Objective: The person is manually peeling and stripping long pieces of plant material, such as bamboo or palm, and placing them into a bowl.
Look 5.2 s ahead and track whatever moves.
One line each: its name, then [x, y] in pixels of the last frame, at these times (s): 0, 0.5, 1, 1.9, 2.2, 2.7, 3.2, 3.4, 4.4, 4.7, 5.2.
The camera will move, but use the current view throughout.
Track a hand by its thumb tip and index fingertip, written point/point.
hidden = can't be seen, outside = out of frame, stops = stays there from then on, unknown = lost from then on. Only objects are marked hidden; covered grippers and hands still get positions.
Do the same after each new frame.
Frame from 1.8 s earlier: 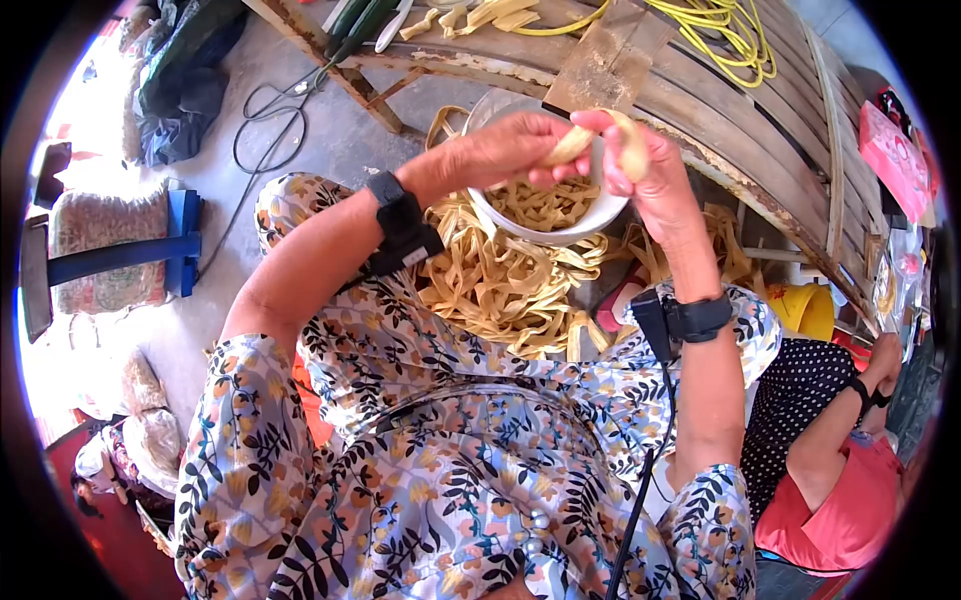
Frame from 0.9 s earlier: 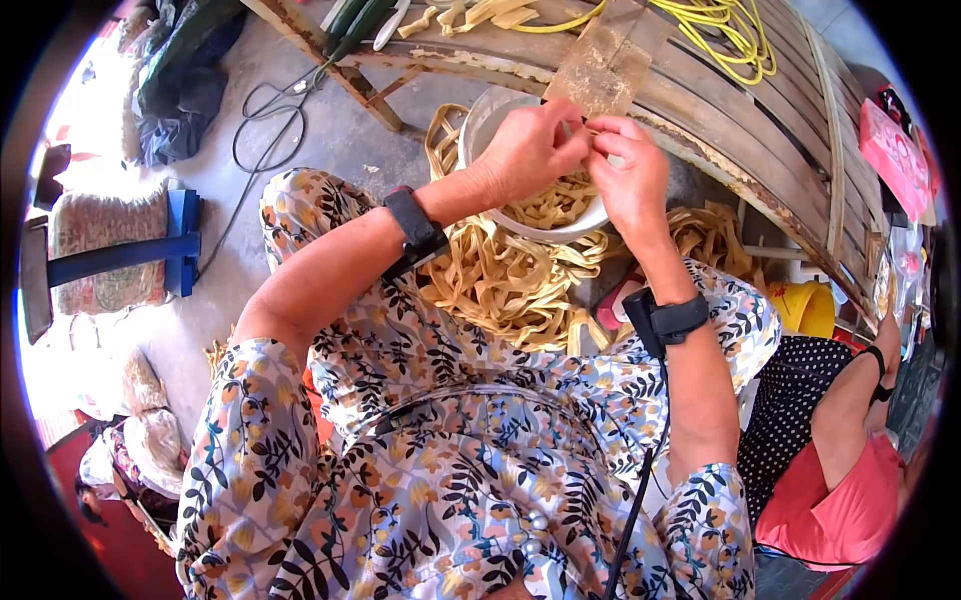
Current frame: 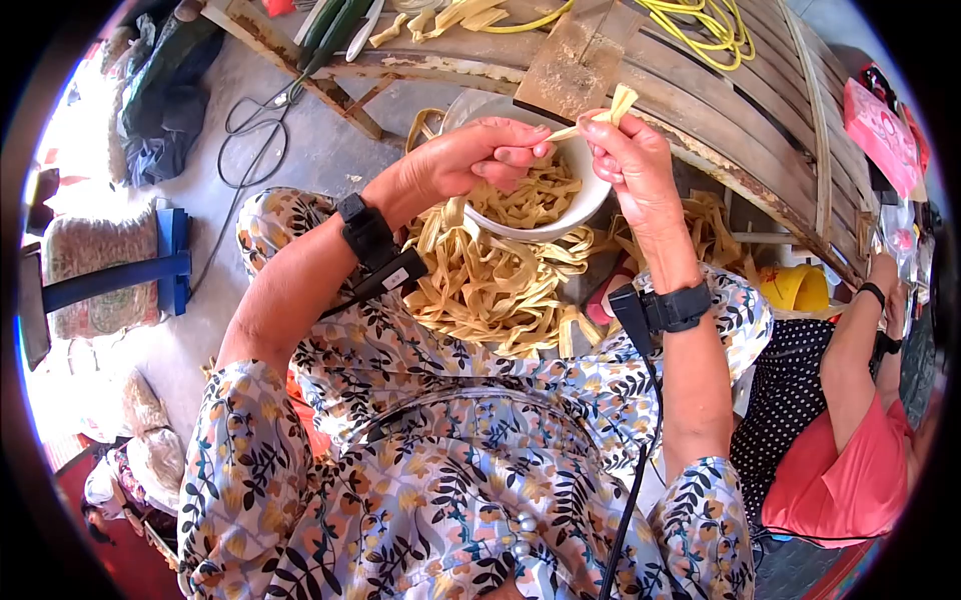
long pale yellow strip: [562, 135] [575, 126] [602, 116] [580, 93] [571, 67] [571, 10] [533, 16] [545, 18] [541, 115] [531, 103] [536, 131]
knotted pale yellow piece: hidden hidden hidden hidden hidden hidden [646, 64] [641, 73] [585, 128] [570, 126] hidden
left hand: [540, 130]/[539, 156] [554, 135]/[544, 160] [595, 105]/[598, 134] [571, 102]/[572, 126] [558, 80]/[556, 94] [552, 6]/[547, 21] [518, 21]/[517, 33] [524, 18]/[538, 43] [541, 129]/[541, 134] [528, 108]/[536, 127] [512, 128]/[525, 131]
right hand: [588, 126]/[581, 122] [627, 95]/[612, 96] [618, 86]/[598, 87] [607, 91]/[602, 83] [630, 68]/[626, 63] [633, 34]/[631, 40] [633, 60]/[632, 64] [628, 80]/[620, 73] [578, 128]/[576, 123] [582, 128]/[563, 122] [593, 132]/[588, 122]

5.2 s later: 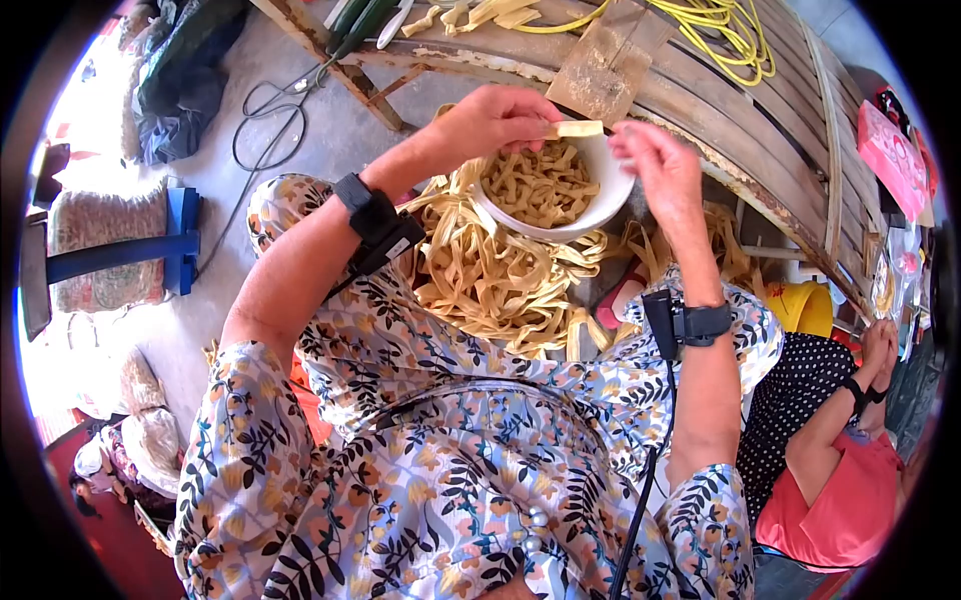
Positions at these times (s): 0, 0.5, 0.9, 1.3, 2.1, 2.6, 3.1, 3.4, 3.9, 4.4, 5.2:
long pale yellow strip: [568, 130] [591, 190] [564, 142] [581, 159] [579, 139] [509, 202] [587, 96] [528, 94] [506, 92] [510, 87] [546, 97]
knotted pale yellow piece: hidden hidden hidden hidden hidden hidden hidden hidden hidden [682, 37] [586, 172]
left hand: [544, 126]/[556, 130] [595, 198]/[600, 184] [570, 139]/[575, 152] [599, 157]/[604, 171] [591, 125]/[601, 149] [582, 151]/[578, 175] [576, 99]/[570, 117] [610, 12]/[611, 28] [605, 10]/[598, 20] [607, 9]/[596, 18] [579, 81]/[583, 87]
right hand: [622, 136]/[617, 126] [586, 175]/[580, 193] [615, 166]/[570, 163] [580, 148]/[591, 121] [640, 123]/[641, 113] [590, 148]/[580, 140] [646, 88]/[633, 91] [680, 37]/[674, 34] [671, 38]/[672, 32] [668, 35]/[670, 32] [629, 138]/[632, 125]

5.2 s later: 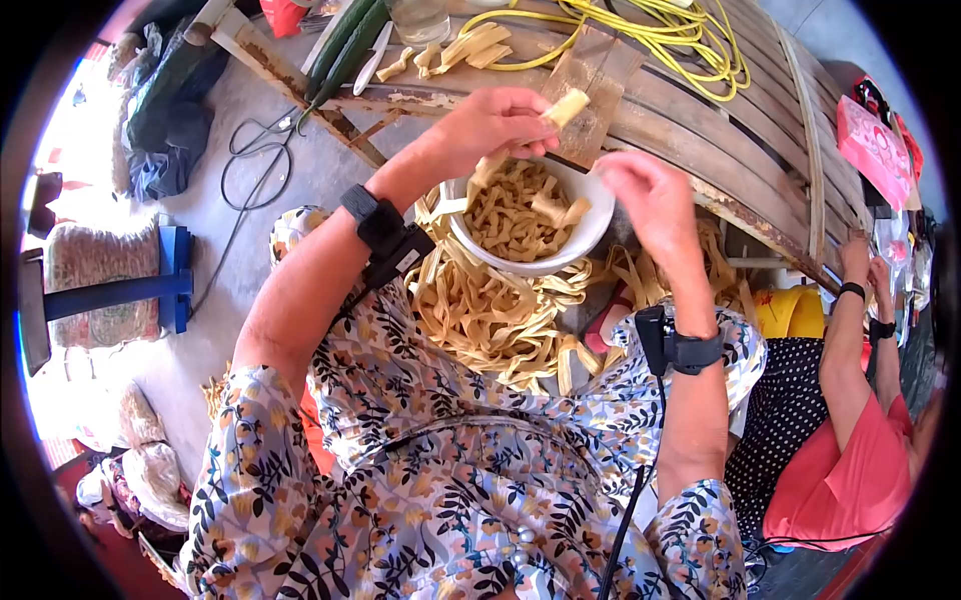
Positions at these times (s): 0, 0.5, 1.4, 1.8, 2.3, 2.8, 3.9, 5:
long pale yellow strip: [518, 142] [573, 193] [572, 171] [577, 165] [580, 169] [574, 171] [500, 148] [515, 187]
left hand: [549, 125]/[553, 129] [568, 201]/[572, 183] [567, 150]/[574, 158] [583, 169]/[569, 163] [572, 169]/[577, 189] [558, 168]/[556, 193] [568, 61]/[563, 69] [556, 178]/[565, 172]
right hand: [599, 177]/[603, 162] [585, 184]/[578, 194] [572, 170]/[585, 144] [572, 180]/[576, 179] [640, 145]/[635, 136] [601, 161]/[595, 155] [626, 80]/[622, 84] [597, 171]/[592, 153]

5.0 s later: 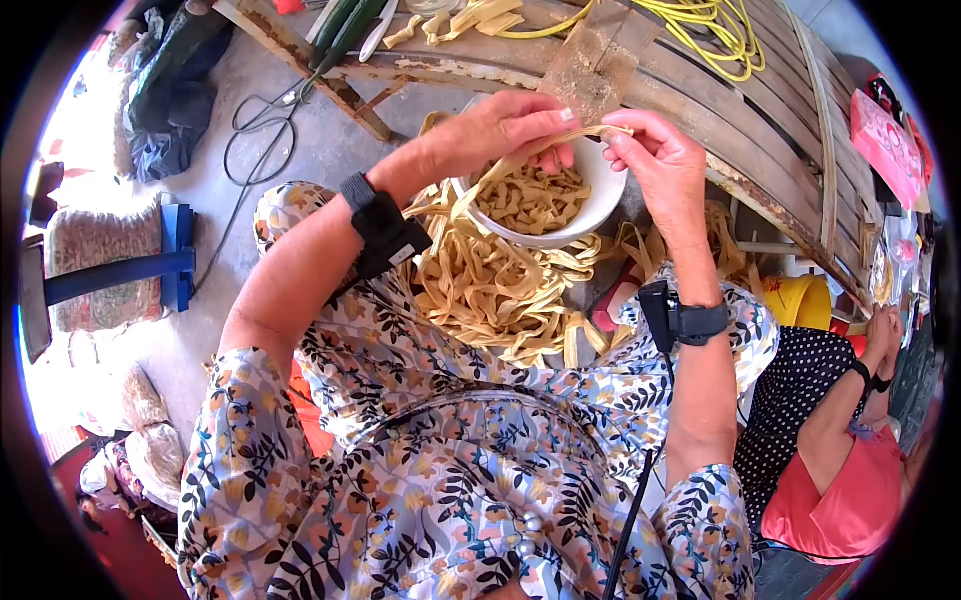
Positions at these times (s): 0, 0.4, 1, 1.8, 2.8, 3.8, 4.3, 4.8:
long pale yellow strip: [526, 151] [614, 169] [557, 175] [567, 163] [589, 136] [533, 121] [464, 103] [473, 95]
left hand: [568, 143]/[578, 137] [591, 166]/[593, 154] [687, 74]/[689, 116] [589, 143]/[601, 159] [581, 140]/[587, 159] outside [552, 4]/[552, 12] [560, 0]/[557, 7]
right hand: [612, 138]/[607, 119] [617, 124]/[603, 136] [757, 139]/[652, 134] [586, 145]/[598, 118] [644, 116]/[636, 107] [752, 39]/[714, 34] [663, 35]/[652, 33] [663, 33]/[655, 32]

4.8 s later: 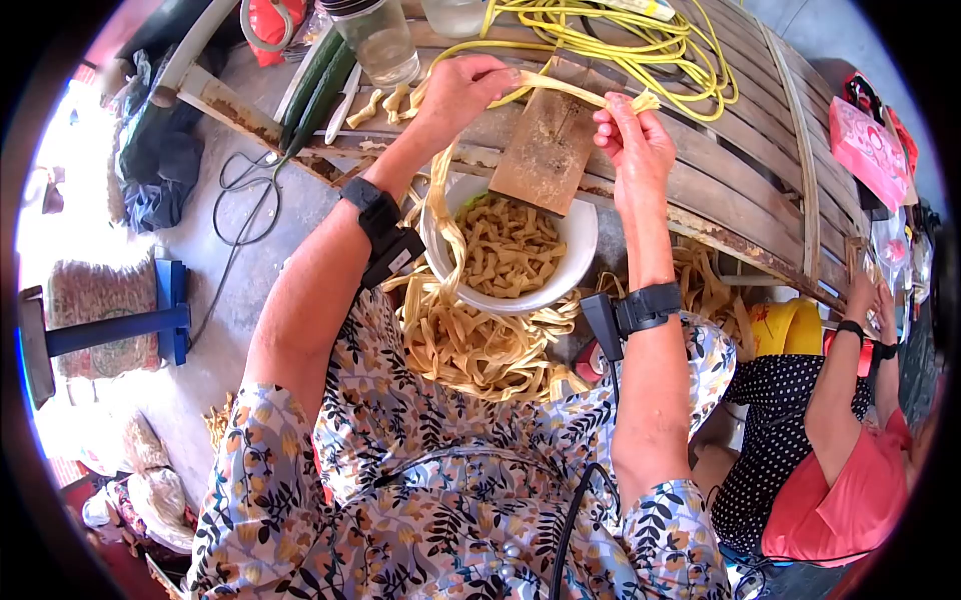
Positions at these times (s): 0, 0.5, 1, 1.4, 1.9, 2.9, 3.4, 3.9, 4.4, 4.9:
long pale yellow strip: [438, 183] [437, 191] [513, 159] [569, 250] [514, 230] [529, 216] [538, 211] [532, 182] [461, 185] [448, 197]
knotted pale yellow piece: hidden [617, 124] [561, 234] hidden hidden hidden hidden hidden hidden hidden
left hand: [515, 77]/[513, 82] [496, 83]/[499, 92] [502, 165]/[504, 169] [541, 257]/[550, 243] [536, 193]/[547, 231] [532, 197]/[531, 200] [529, 211]/[534, 236] [522, 187]/[523, 208] [528, 88]/[526, 96] [504, 99]/[508, 108]
right hand: [617, 100]/[609, 98] [620, 119]/[608, 127] [582, 211]/[586, 196] [565, 222]/[559, 229] [561, 224]/[532, 202] [547, 212]/[544, 203] [580, 203]/[573, 189] [600, 168]/[595, 168] [611, 103]/[609, 104] [609, 135]/[602, 141]

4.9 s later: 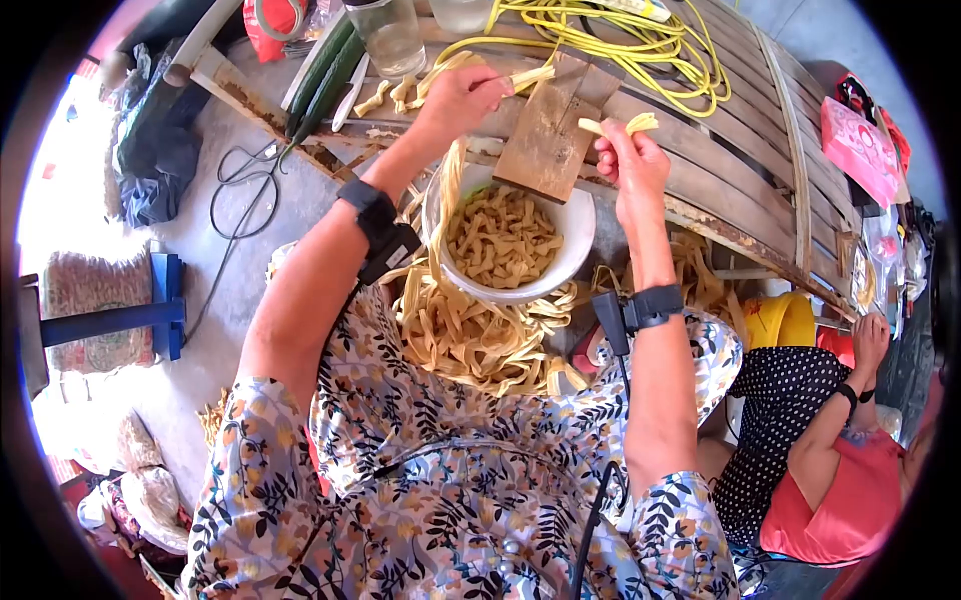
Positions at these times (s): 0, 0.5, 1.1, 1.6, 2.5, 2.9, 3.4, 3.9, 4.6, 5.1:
long pale yellow strip: [451, 183] [531, 172] [518, 217] [545, 234] [556, 198] [544, 208] [540, 171] [450, 172] [537, 162] [532, 234]
left hand: [508, 88]/[512, 97] [530, 176]/[526, 163] [543, 201]/[541, 210] [557, 214]/[572, 218] [548, 197]/[552, 222] [535, 207]/[531, 232] [529, 173]/[528, 191] [524, 74]/[518, 79] [526, 168]/[531, 155] [511, 206]/[519, 205]
right hand: [611, 124]/[604, 130] [611, 171]/[608, 164] [563, 249]/[514, 249] [544, 214]/[548, 184] [617, 179]/[611, 166] [583, 190]/[575, 188] [601, 157]/[599, 154] [610, 92]/[608, 94] [606, 175]/[612, 161] [551, 268]/[543, 268]

